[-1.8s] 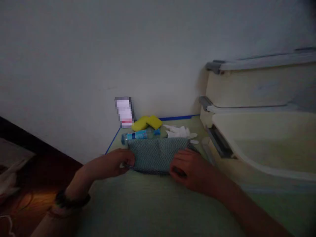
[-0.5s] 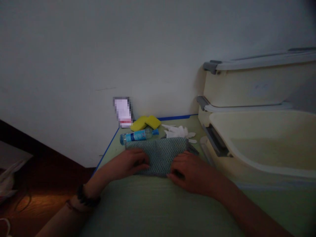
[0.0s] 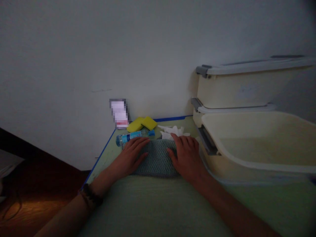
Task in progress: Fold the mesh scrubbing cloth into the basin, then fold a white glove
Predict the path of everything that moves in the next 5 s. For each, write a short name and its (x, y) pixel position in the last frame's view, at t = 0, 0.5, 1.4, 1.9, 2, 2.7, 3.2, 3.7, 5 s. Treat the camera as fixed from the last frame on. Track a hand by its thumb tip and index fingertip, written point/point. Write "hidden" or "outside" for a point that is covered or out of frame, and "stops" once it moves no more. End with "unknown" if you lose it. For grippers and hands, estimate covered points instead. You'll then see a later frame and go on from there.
gray-green mesh scrubbing cloth: (155, 157) (154, 161) (154, 175) (163, 185) (163, 185) (165, 186) (164, 185) (166, 181) (162, 167)
left hand: (147, 155)/(152, 142) (144, 159)/(149, 154) (152, 160)/(154, 146) (152, 161)/(150, 144) (150, 161)/(151, 146) (144, 151)/(143, 144) (140, 144)/(136, 139) (149, 159)/(149, 145) (151, 206)/(154, 206)
right hand: (170, 148)/(171, 136) (159, 166)/(157, 147) (162, 149)/(159, 140) (161, 154)/(160, 150) (163, 154)/(162, 150) (166, 148)/(167, 146) (167, 143)/(171, 144) (166, 145)/(164, 147) (178, 138)/(172, 138)

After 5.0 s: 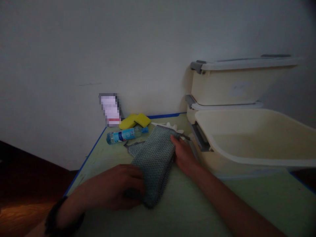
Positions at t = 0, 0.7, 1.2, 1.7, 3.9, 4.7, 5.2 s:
gray-green mesh scrubbing cloth: (155, 165) (154, 170) (154, 174) (150, 168) (146, 160) (141, 153) (144, 154)
left hand: (143, 205)/(146, 205) (147, 232)/(146, 231) (151, 189)/(161, 181) (141, 156)/(142, 140) (135, 142)/(142, 142) (126, 139)/(129, 133) (129, 138)/(130, 140)
right hand: (172, 135)/(166, 135) (170, 137)/(167, 135) (166, 139)/(164, 136) (165, 140)/(164, 147) (162, 143)/(162, 139) (158, 144)/(155, 150) (160, 143)/(163, 145)

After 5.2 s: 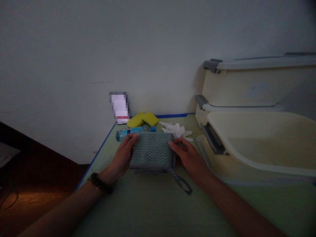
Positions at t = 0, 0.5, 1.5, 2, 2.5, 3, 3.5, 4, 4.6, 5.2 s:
gray-green mesh scrubbing cloth: (153, 153) (153, 151) (156, 155) (158, 159) (158, 154) (153, 158) (156, 159) (155, 157) (159, 147) (157, 144)
left hand: (139, 136)/(139, 138) (142, 140)/(145, 139) (140, 139)/(145, 138) (141, 139)/(147, 142) (142, 141)/(142, 140) (140, 140)/(140, 141) (141, 139)/(145, 142) (143, 143)/(141, 139) (145, 153)/(143, 131) (145, 148)/(137, 126)
right hand: (170, 142)/(172, 144) (172, 147)/(174, 143) (173, 146)/(167, 150) unknown

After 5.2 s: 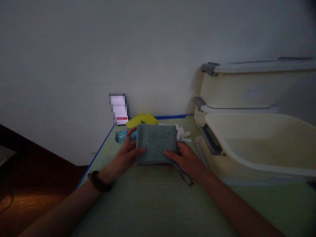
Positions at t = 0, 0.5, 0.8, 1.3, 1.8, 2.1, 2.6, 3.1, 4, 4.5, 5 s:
gray-green mesh scrubbing cloth: (157, 145) (156, 153) (154, 153) (154, 155) (153, 155) (156, 153) (152, 149) (158, 147) (157, 153) stops
left hand: (144, 150)/(136, 128) (147, 153)/(151, 145) (143, 153)/(147, 145) (140, 151)/(142, 145) (136, 146)/(134, 149) (141, 148)/(142, 140) (138, 142)/(145, 137) (143, 149)/(149, 142) (139, 145)/(140, 143) (141, 145)/(142, 142) (145, 150)/(143, 138)
right hand: (164, 152)/(163, 146) (165, 154)/(162, 147) (167, 157)/(163, 150) (170, 153)/(167, 148) (179, 150)/(166, 154) (166, 156)/(162, 144) (172, 155)/(164, 138) (170, 146)/(166, 144) (175, 149)/(170, 151) (175, 146)/(169, 147) (167, 150)/(168, 140)

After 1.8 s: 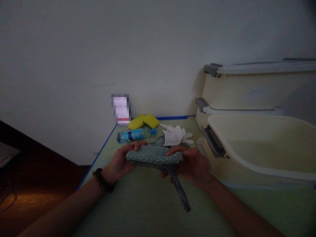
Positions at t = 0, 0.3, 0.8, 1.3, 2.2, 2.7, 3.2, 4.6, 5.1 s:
gray-green mesh scrubbing cloth: (155, 157) (158, 154) (154, 150) (160, 148) (159, 154) (159, 153) (158, 152) (185, 122) (199, 100)
left hand: (137, 147)/(136, 150) (143, 149)/(144, 141) (140, 143)/(146, 138) (145, 150)/(150, 143) (141, 146)/(142, 144) (142, 146)/(144, 143) (147, 151)/(145, 139) (170, 151)/(170, 144) (188, 109)/(177, 121)
right hand: (181, 151)/(168, 156) (168, 157)/(164, 145) (174, 156)/(166, 140) (171, 148)/(168, 145) (177, 150)/(172, 152) (177, 148)/(171, 148) (169, 151)/(169, 141) (219, 106)/(211, 98) (220, 94)/(215, 81)

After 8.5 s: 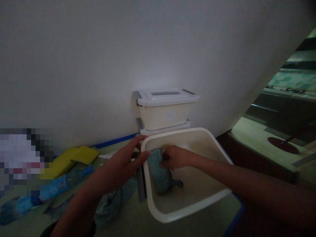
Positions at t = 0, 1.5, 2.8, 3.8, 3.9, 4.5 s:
gray-green mesh scrubbing cloth: (110, 205) (105, 198) (105, 187) (107, 203) (108, 204) outside
left hand: (150, 153)/(153, 141) (97, 216)/(100, 200) (64, 210)/(82, 190) (58, 200)/(69, 190) (54, 200)/(67, 191) (68, 214)/(66, 195)
right hand: (163, 165)/(169, 169) (117, 186)/(131, 191) (111, 178)/(109, 176) (122, 167)/(115, 173) (123, 166)/(117, 170) (117, 188)/(112, 173)

